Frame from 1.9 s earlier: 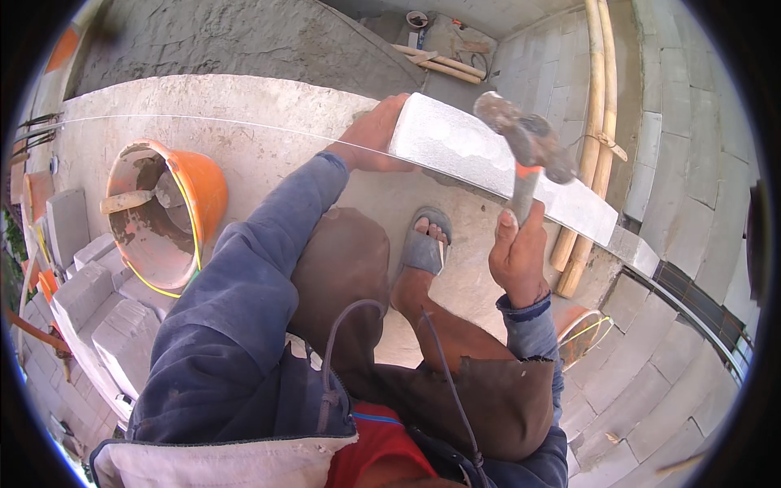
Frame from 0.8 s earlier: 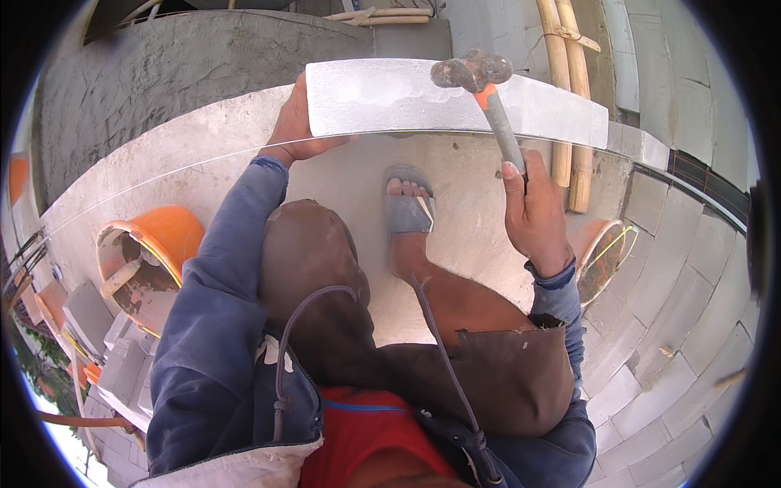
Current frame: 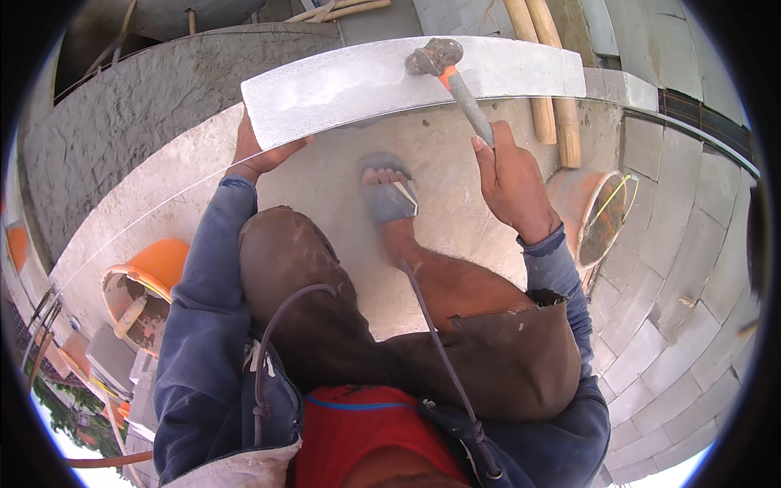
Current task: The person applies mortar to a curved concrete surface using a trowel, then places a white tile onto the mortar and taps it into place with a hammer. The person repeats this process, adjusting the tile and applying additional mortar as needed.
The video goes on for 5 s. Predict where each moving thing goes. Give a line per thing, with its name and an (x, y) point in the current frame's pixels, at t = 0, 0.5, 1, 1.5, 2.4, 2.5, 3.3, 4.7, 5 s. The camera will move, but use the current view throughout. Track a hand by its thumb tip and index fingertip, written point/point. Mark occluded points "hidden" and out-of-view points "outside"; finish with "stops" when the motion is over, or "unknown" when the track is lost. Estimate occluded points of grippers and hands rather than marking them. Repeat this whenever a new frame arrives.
hammer with grey and orange handle: (451, 79) (451, 71) (440, 61) (361, 66) (321, 94) (315, 98) (294, 94) (370, 130) (319, 98)
long white concrete block: (409, 76) (410, 78) (406, 77) (398, 80) (403, 75) (403, 72) (404, 70) (296, 102) (289, 100)
left hand: (309, 141)/(296, 102) (306, 140)/(298, 109) (310, 140)/(290, 91) (310, 137)/(283, 81) (315, 134)/(275, 73) (318, 132)/(279, 71) (313, 133)/(283, 76) (302, 131)/(296, 113) (301, 130)/(295, 110)
right hand: (478, 146)/(490, 142) (481, 142)/(493, 131) (477, 139)/(484, 127) (424, 143)/(431, 117) (380, 141)/(392, 121) (381, 140)/(394, 122) (378, 140)/(394, 123) (384, 147)/(401, 129) (383, 142)/(399, 119)

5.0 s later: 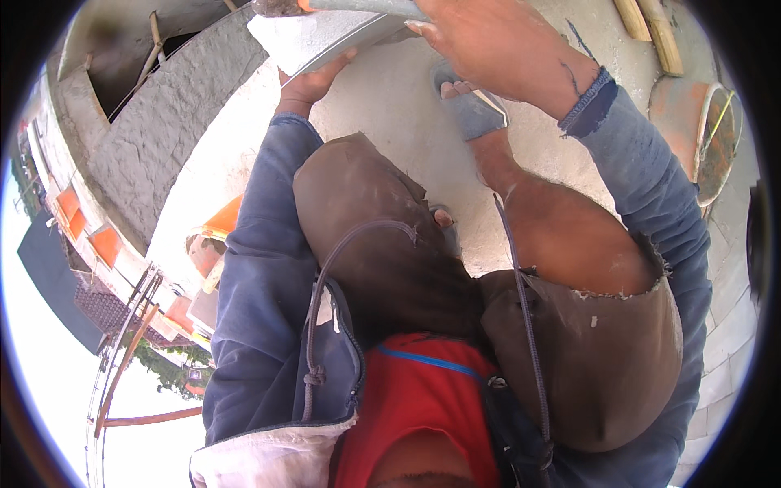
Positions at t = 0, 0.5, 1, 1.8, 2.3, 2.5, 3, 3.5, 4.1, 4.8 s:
hammer with grey and orange handle: (320, 5) (513, 80) (540, 98) (548, 102) (548, 102) (548, 102) (548, 102) (578, 84) (110, 91) (211, 79)
long white concrete block: (330, 29) outside outside outside outside outside outside outside outside outside
left hand: (353, 54)/(341, 37) (347, 62)/(330, 47) (332, 68)/(313, 55) (334, 78)/(322, 65) (334, 82)/(323, 69) (334, 87)/(324, 73) (341, 57)/(302, 25) (358, 68)/(291, 28) (348, 59)/(387, 45) (357, 59)/(397, 44)
right hand: (426, 32)/(438, 3) (540, 113)/(546, 100) (556, 126)/(569, 116) unknown

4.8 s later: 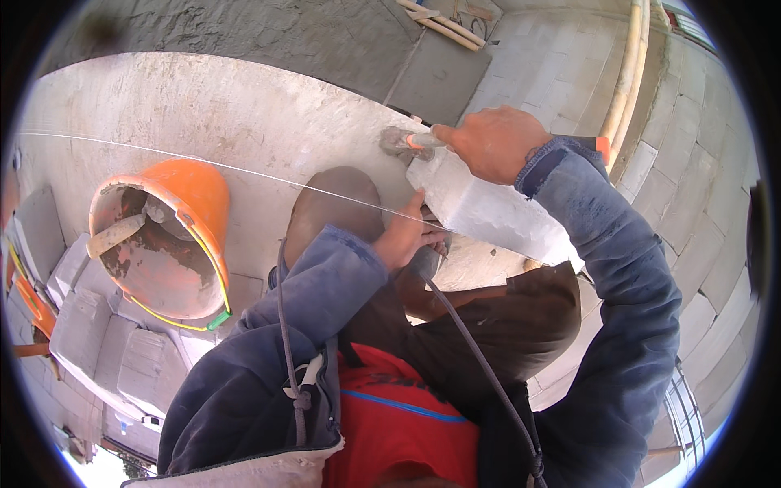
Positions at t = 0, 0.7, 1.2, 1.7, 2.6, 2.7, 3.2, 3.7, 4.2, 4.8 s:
hammer with grey and orange handle: (421, 142) (510, 235) (537, 273) (528, 260) (518, 235) (518, 240) (521, 240) (542, 266) (522, 267) (516, 288)
long white concrete block: (500, 210) (513, 213) (509, 219) (508, 218) (510, 217) (511, 217) (509, 219) (517, 217) (517, 213) (520, 219)
left hand: (421, 189)/(438, 198) (425, 206)/(448, 148) (413, 196)/(442, 149) (412, 195)/(443, 149) (414, 193)/(444, 147) (411, 194)/(442, 146) (415, 195)/(443, 147) (421, 189)/(442, 129) stops
right hand: (472, 146)/(448, 129) (504, 257)/(514, 234) (505, 282)/(519, 262) (506, 276)/(519, 261) (499, 269)/(510, 250) (502, 270)/(514, 252) (502, 268)/(514, 250) (516, 269)/(523, 254) (502, 266)/(511, 253) (490, 275)/(503, 268)

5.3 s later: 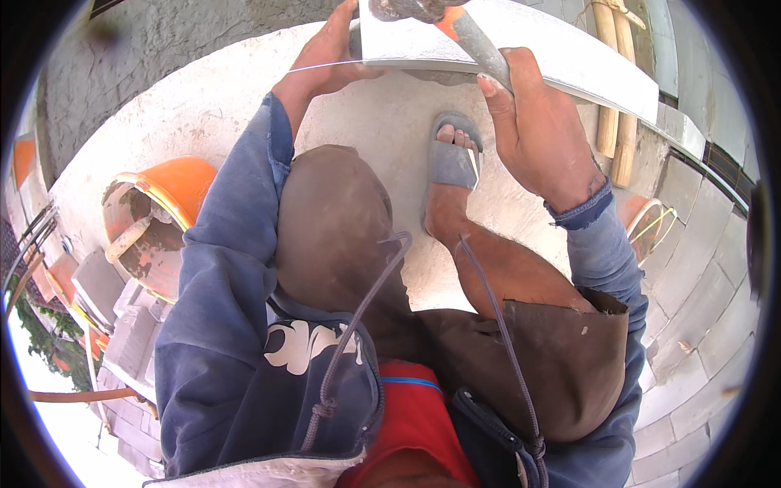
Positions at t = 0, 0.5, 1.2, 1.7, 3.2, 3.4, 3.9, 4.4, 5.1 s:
hammer with grey and orange handle: (454, 22) outside (443, 10) (448, 15) (465, 164) (442, 156) (440, 148) (577, 163) (680, 136)
long white concrete block: (512, 37) (521, 37) (521, 35) (522, 36) (494, 43) (494, 43) (494, 43) (509, 54) (534, 56)
left hand: (392, 72)/(376, 4) (392, 69)/outside (391, 69)/outside (393, 73)/(373, 1) (395, 104)/(372, 81) (406, 69)/(402, 45) (450, 14)/outside (560, 56)/(551, 18) (600, 80)/(597, 40)
right hand: (476, 84)/(497, 68) (483, 62)/(501, 51) (481, 65)/(502, 59) (480, 67)/(499, 62) (472, 186)/(479, 182) (453, 177)/(457, 169) (452, 176)/(458, 158) (569, 188)/(570, 182) (667, 158)/(664, 157)

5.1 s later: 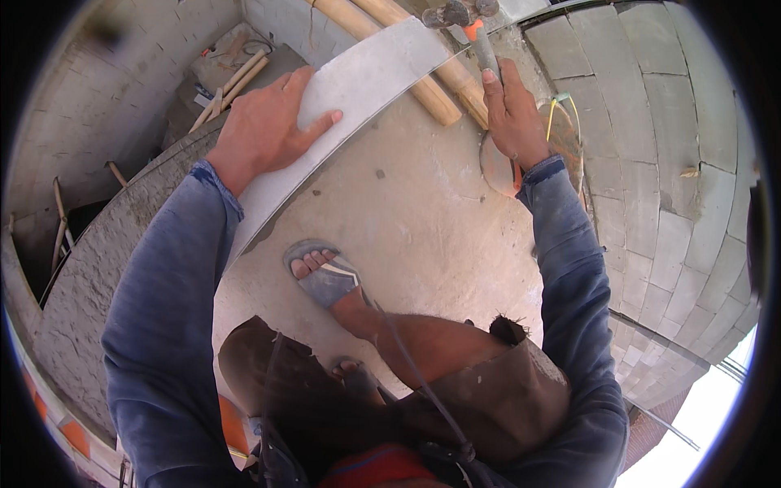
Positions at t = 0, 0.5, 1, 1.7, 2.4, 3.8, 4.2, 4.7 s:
hammer with grey and orange handle: (476, 33) (497, 52) (421, 139) (313, 151) (395, 121) (303, 277) (306, 269) (311, 265)
long white concrete block: (320, 110) (314, 119) (291, 158) (283, 171) (264, 157) stops
left hand: (334, 113)/(306, 71) (294, 142)/(279, 86) (164, 261)/(166, 246) (169, 244)/(172, 243) (191, 327)/(169, 318) (204, 298)/(196, 293) (203, 305)/(190, 300) (205, 307)/(204, 313)
right hand: (484, 76)/(486, 72) (499, 94)/(496, 100) (430, 171)/(427, 165) (348, 177)/(322, 142) (417, 178)/(413, 130) (331, 286)/(323, 270) (332, 280)/(325, 263) (329, 275)/(314, 251)

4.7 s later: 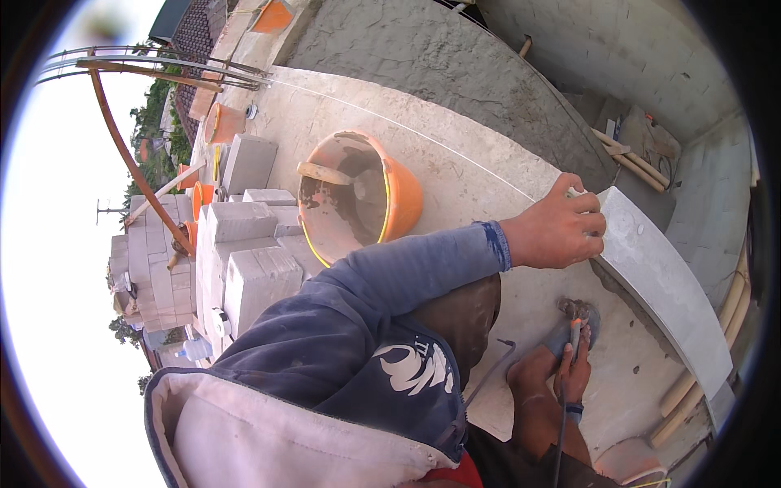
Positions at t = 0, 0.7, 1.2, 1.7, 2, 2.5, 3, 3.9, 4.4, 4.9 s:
hammer with grey and orange handle: (576, 325) (580, 325) (572, 319) (569, 313) (591, 331) (702, 388) (719, 317) (661, 319) (657, 298) (660, 273)
left hand: (590, 251)/(585, 250) (589, 250)/(588, 248) (578, 246)/(589, 235) (569, 229)/(577, 224) (590, 240)/(603, 230) (643, 193)/(623, 182) (644, 205)/(615, 197) (646, 208)/(620, 200) (651, 209)/(631, 197) (649, 198)/(628, 194)
right hand: (571, 344)/(586, 325) (573, 346)/(587, 328) (566, 345)/(578, 334) (561, 342)/(571, 331) (579, 360)/(590, 351) (667, 415)/(685, 404) (684, 380)/(714, 355) (643, 363)/(667, 328) (640, 356)/(661, 321) (656, 335)/(673, 301)

